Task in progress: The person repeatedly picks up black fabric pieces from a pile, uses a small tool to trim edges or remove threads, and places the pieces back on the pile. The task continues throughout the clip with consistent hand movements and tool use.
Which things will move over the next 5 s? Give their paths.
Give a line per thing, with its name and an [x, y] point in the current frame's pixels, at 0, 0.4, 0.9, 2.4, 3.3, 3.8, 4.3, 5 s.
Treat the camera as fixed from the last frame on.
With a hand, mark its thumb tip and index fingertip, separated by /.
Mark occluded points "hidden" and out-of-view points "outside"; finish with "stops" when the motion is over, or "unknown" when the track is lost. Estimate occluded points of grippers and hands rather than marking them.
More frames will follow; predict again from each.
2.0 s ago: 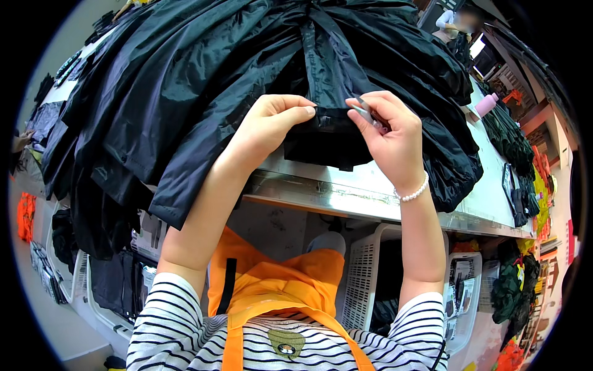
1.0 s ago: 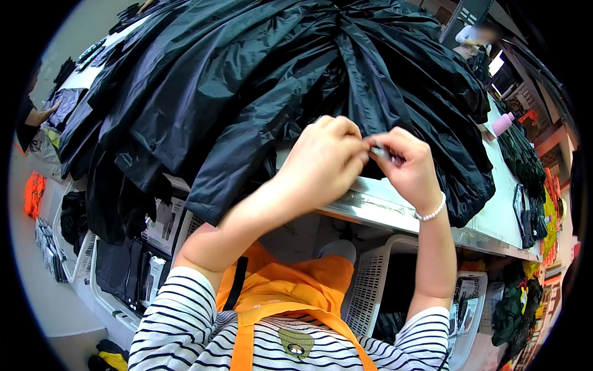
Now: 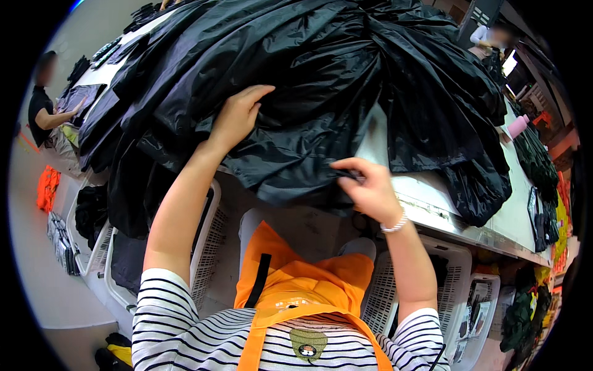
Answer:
small metal thread snips: [352, 174] [436, 177] [438, 210] [405, 176] [396, 166] [404, 168] [396, 169] [427, 202]
black nylon garment piece: [306, 158] [389, 166] [423, 183] [400, 173] [399, 171] [398, 169] [403, 168] [414, 172]
left hand: [258, 103]/[272, 86] [312, 153]/[324, 95] [373, 176]/[387, 162] [371, 166]/[373, 168] [374, 178]/[367, 170] [377, 170]/[368, 165] [379, 174]/[371, 168] [370, 186]/[372, 181]
right hand: [342, 181]/[335, 165] [423, 179]/[420, 179] [398, 204]/[421, 165] [384, 176]/[388, 168] [379, 169]/[380, 167] [399, 175]/[403, 167] [388, 174]/[394, 165] [412, 186]/[416, 183]

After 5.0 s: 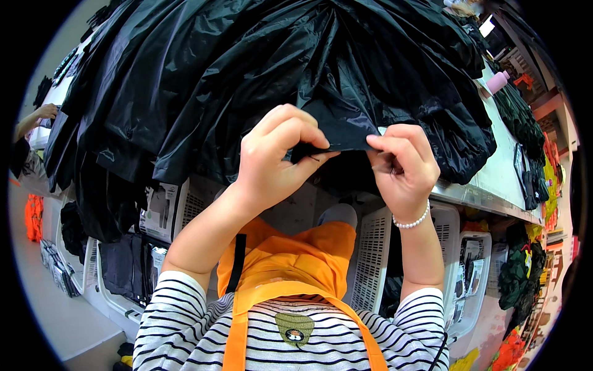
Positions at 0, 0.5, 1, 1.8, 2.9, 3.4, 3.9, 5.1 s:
small metal thread snips: [393, 161] [384, 128] [350, 163] [360, 172] [415, 157] [416, 173] [416, 167] [398, 197]
black nylon garment piece: [339, 121] [342, 132] [333, 130] [346, 129] hidden hidden hidden hidden
black nylon garment piece: hidden hidden [244, 119] [244, 119] [331, 145] [344, 149] [329, 147] [304, 164]
left hand: [321, 150]/[318, 143] [313, 161]/[311, 161] [314, 160]/[305, 162] [342, 174]/[343, 150] [243, 128]/[229, 107] [274, 173]/[276, 166] [335, 259]/[332, 245] [305, 213]/[309, 210]
right hand: [373, 144]/[376, 141] [367, 137]/[380, 122] [341, 168]/[342, 159] [346, 176]/[338, 145] [407, 144]/[392, 160] [405, 161]/[391, 169] [404, 157]/[384, 156] [379, 186]/[377, 178]

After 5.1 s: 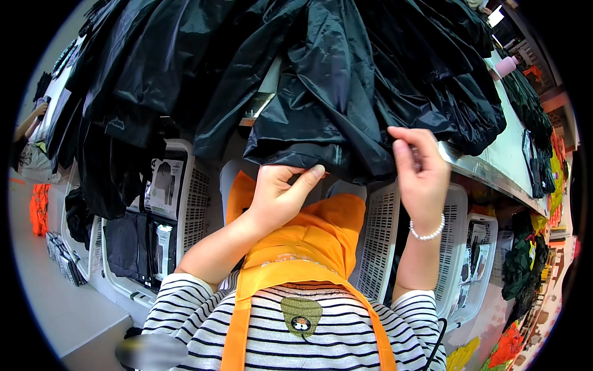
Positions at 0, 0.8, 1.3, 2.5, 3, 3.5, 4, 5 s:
small metal thread snips: [416, 158] [374, 156] [359, 160] [395, 175] [451, 152] [450, 157] [432, 176] [409, 140]
black nylon garment piece: [320, 116] [321, 107] [326, 104] [328, 108] [372, 111] [371, 110] [358, 113] [355, 104]
left hand: [319, 172]/[323, 169] [329, 162]/[331, 159] [323, 157]/[326, 147] [321, 171]/[325, 165] [322, 153]/[329, 123] [294, 132]/[306, 118] [336, 146]/[345, 145] [336, 161]/[341, 157]
right hand: [396, 145]/[394, 137] [349, 147]/[346, 149] [347, 163]/[350, 147] [371, 165]/[377, 154] [438, 137]/[431, 147] [433, 147]/[428, 155] [412, 168]/[413, 158] [374, 137]/[384, 129]

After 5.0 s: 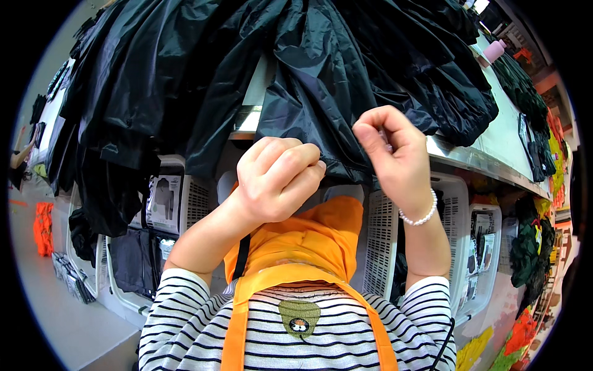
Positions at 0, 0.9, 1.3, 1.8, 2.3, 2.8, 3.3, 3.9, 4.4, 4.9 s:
small metal thread snips: [385, 139] [406, 94] [291, 86] [400, 83] [363, 180] [402, 171] [373, 209] [375, 123] [337, 129] [347, 103]
black nylon garment piece: [320, 111] [317, 114] [340, 123] [419, 66] [418, 109] [418, 109] [418, 109] [418, 109] hidden hidden
black nylon garment piece: [218, 111] [218, 111] [218, 111] [233, 84] [328, 85] [350, 114] [328, 104] [304, 102] [300, 92] [289, 87]
left hand: [313, 168]/[316, 163] [313, 187]/[317, 179] [386, 196]/[391, 187] [210, 74]/[231, 80] [266, 63]/[315, 77] [315, 162]/[318, 121] [323, 161]/[330, 145] [307, 115]/[318, 93] [317, 113]/[324, 85] [310, 116]/[309, 112]
right hand: [348, 140]/[359, 131] [378, 96]/[377, 116] [294, 89]/[284, 85] [398, 78]/[392, 71] [328, 164]/[342, 125] [406, 146]/[402, 153] [337, 196]/[343, 168] [352, 120]/[353, 122] [326, 132]/[329, 123] [323, 106]/[332, 95]

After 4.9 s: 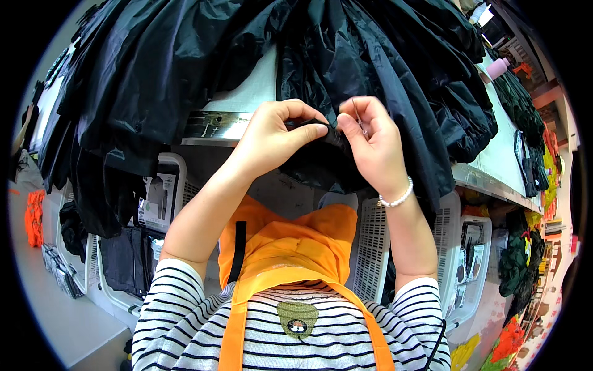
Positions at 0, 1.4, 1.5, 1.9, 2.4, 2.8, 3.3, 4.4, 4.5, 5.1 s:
small metal thread snips: [360, 122] [353, 131] [353, 132] [383, 115] [392, 85] hidden hidden [391, 110] [394, 105] [409, 87]
black nylon garment piece: [324, 116] [333, 113] [335, 114] [346, 121] [435, 90] [453, 83] [453, 83] hidden hidden hidden
black nylon garment piece: hidden hidden hidden hidden hidden [189, 42] [337, 72] [338, 81] [339, 80] [333, 73]
left hand: [322, 131]/[320, 126] [325, 129]/[324, 125] [325, 129]/[323, 126] [330, 130]/[331, 126] [307, 79]/[303, 31] [182, 30]/[175, 21] [337, 25]/[327, 44] [330, 96]/[318, 55] [334, 106]/[315, 57] [285, 73]/[284, 74]
right hand: [337, 123]/[346, 111] [343, 134]/[356, 125] [344, 135]/[355, 127] [362, 113]/[361, 102] [398, 85]/[388, 75] [418, 81]/[407, 69] [410, 76]/[402, 69] [362, 95]/[367, 87] [366, 91]/[368, 89] [389, 81]/[386, 92]

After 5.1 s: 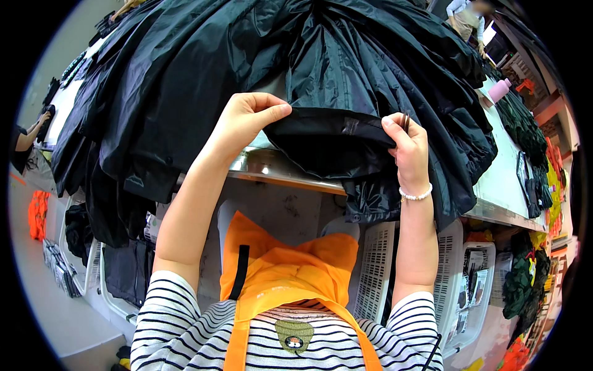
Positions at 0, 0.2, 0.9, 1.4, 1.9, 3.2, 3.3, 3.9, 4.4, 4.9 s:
small metal thread snips: [405, 123] [404, 122] [376, 143] [364, 115] [381, 102] [386, 157] [386, 158] [370, 108] [379, 105] [377, 137]
black nylon garment piece: [334, 111] [333, 112] [327, 111] [327, 107] [326, 106] [334, 106] [322, 106] [397, 87] [411, 96] [411, 96]
black nylon garment piece: hidden hidden hidden hidden hidden hidden hidden [245, 53] [229, 90] [319, 117]
left hand: [288, 111]/[289, 110] [289, 107]/[288, 110] [334, 112]/[331, 119] [339, 123]/[337, 111] [337, 116]/[327, 114] [319, 127]/[322, 115] [320, 145]/[315, 137] [254, 112]/[258, 75] [227, 48]/[225, 66] [313, 75]/[326, 90]
right hand: [386, 117]/[383, 128] [381, 118]/[378, 127] [358, 127]/[358, 116] [345, 115]/[349, 116] [363, 103]/[360, 101] [373, 143]/[370, 132] [379, 144]/[375, 130] [380, 106]/[365, 91] [381, 101]/[371, 89] [351, 132]/[349, 107]

